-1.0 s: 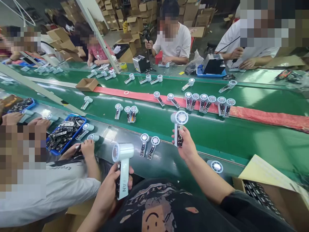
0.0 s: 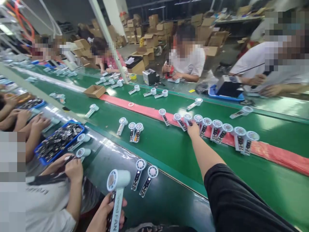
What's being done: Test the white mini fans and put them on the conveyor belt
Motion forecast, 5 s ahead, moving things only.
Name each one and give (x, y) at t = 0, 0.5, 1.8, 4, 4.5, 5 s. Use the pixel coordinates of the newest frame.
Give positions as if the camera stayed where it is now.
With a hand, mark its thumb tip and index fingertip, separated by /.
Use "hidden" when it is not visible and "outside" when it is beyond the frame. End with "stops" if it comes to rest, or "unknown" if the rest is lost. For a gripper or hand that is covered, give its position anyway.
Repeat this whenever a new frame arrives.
white mini fan: (118, 191) (122, 182) (125, 173) stops
white mini fan: (139, 172) (139, 172) (147, 170) hidden hidden hidden
white mini fan: (150, 178) (150, 178) (173, 214) hidden outside outside
left hand: (120, 198)/(117, 194) (123, 190)/(122, 186) (142, 180)/(144, 164) (83, 166)/(68, 173) unknown
right hand: (188, 119)/(189, 119) (165, 173)/(167, 172) (167, 216)/(171, 211) unknown

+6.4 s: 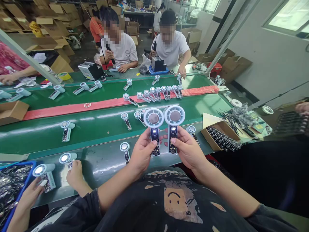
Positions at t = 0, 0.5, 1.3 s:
white mini fan: (174, 124) (171, 121) (169, 115)
right hand: (169, 139)/(169, 127) (168, 136)/(167, 123) (168, 128)/(163, 119)

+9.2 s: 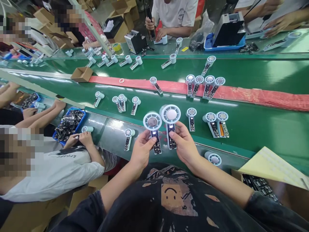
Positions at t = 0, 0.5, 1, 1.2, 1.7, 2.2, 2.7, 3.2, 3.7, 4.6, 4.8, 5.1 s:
white mini fan: (154, 128) (154, 127) (152, 128) (147, 129) (137, 133) (120, 144) (114, 148) (132, 141) (132, 136) (137, 134) (143, 132) (149, 129)
white mini fan: (170, 122) (170, 122) (157, 125) (154, 127) (151, 130) (131, 141) (128, 143) (147, 142) (150, 150) (155, 147) (160, 141) (172, 131)
pair of white mini fans: (216, 123) (216, 123) (216, 123) (227, 122) (192, 141) (174, 154) stops
white mini fan: (192, 118) (192, 118) (192, 118) (192, 118) (192, 118) (192, 118) (195, 136) (193, 141) stops
left hand: (158, 137)/(153, 132) (163, 138)/(157, 130) (164, 143)/(157, 136) (161, 144)/(153, 138) (151, 146)/(144, 138) (133, 158)/(129, 150) (129, 163)/(124, 153) (144, 165)/(139, 141) (129, 150)/(139, 137) (134, 147)/(144, 133) (139, 147)/(146, 130) (146, 144)/(151, 128)
right hand: (168, 131)/(171, 123) (169, 134)/(170, 124) (203, 127)/(211, 117) (217, 134)/(238, 126) (193, 154)/(200, 142) (187, 146)/(198, 134) (198, 144)/(199, 142) (140, 152)/(145, 141) (139, 157)/(151, 147) (145, 160)/(153, 144) (151, 156)/(157, 139) (166, 147)/(166, 133)

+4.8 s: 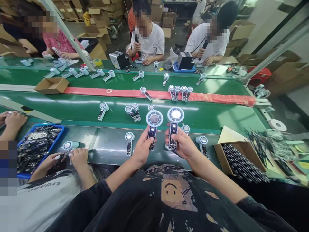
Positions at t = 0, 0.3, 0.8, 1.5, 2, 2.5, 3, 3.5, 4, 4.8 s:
white mini fan: (154, 125) (160, 122) (161, 121) (161, 118) (160, 120) (164, 114) (160, 91) stops
white mini fan: (175, 123) (184, 114) (185, 109) (182, 104) (175, 116) (173, 110) (166, 89) (163, 90) stops
white mini fan: (151, 108) (151, 108) (151, 108) (151, 108) (151, 108) (151, 108) (151, 108) (151, 108) (170, 108) (166, 123)
white mini fan: (130, 112) (130, 112) (130, 112) (130, 112) (130, 112) (130, 112) (130, 112) (145, 114) (143, 133) hidden
white mini fan: (136, 111) (136, 111) (136, 111) (136, 111) (136, 111) (136, 111) (136, 111) (152, 111) (151, 131) (152, 128)
left hand: (154, 137)/(153, 125) (158, 134)/(156, 124) (161, 132)/(156, 125) (163, 128)/(156, 123) (165, 130)/(154, 127) (164, 125)/(160, 122) (155, 129)/(154, 126) (158, 124)/(149, 122) (145, 146)/(145, 141) (151, 141)/(152, 135)
right hand: (170, 137)/(168, 127) (178, 129)/(172, 122) (178, 125)/(172, 119) (174, 122)/(171, 116) (167, 131)/(165, 121) (165, 124)/(167, 114) (161, 97)/(166, 91) (158, 98)/(165, 90) (164, 122)/(167, 122) (165, 140)/(168, 132)

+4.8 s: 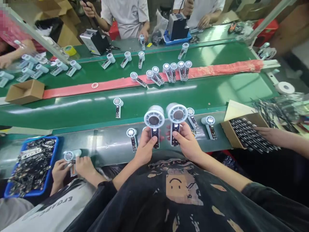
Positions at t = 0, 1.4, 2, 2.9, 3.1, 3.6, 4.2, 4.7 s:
white mini fan: (177, 121) hidden hidden hidden hidden hidden hidden (180, 142)
white mini fan: (154, 124) (193, 146) (228, 134) (178, 130) (167, 131) (160, 133) (159, 146) (153, 141)
left hand: (156, 135)/(154, 128) (174, 142)/(169, 129) (188, 139)/(177, 126) (168, 140)/(160, 126) (163, 139)/(157, 126) (161, 138)/(157, 126) (163, 144)/(158, 129) (155, 147)/(155, 141)
right hand: (171, 132)/(172, 121) (184, 138)/(181, 122) (199, 134)/(191, 119) (177, 135)/(173, 121) (173, 135)/(169, 122) (169, 135)/(169, 123) (171, 139)/(170, 125) (170, 144)/(169, 136)

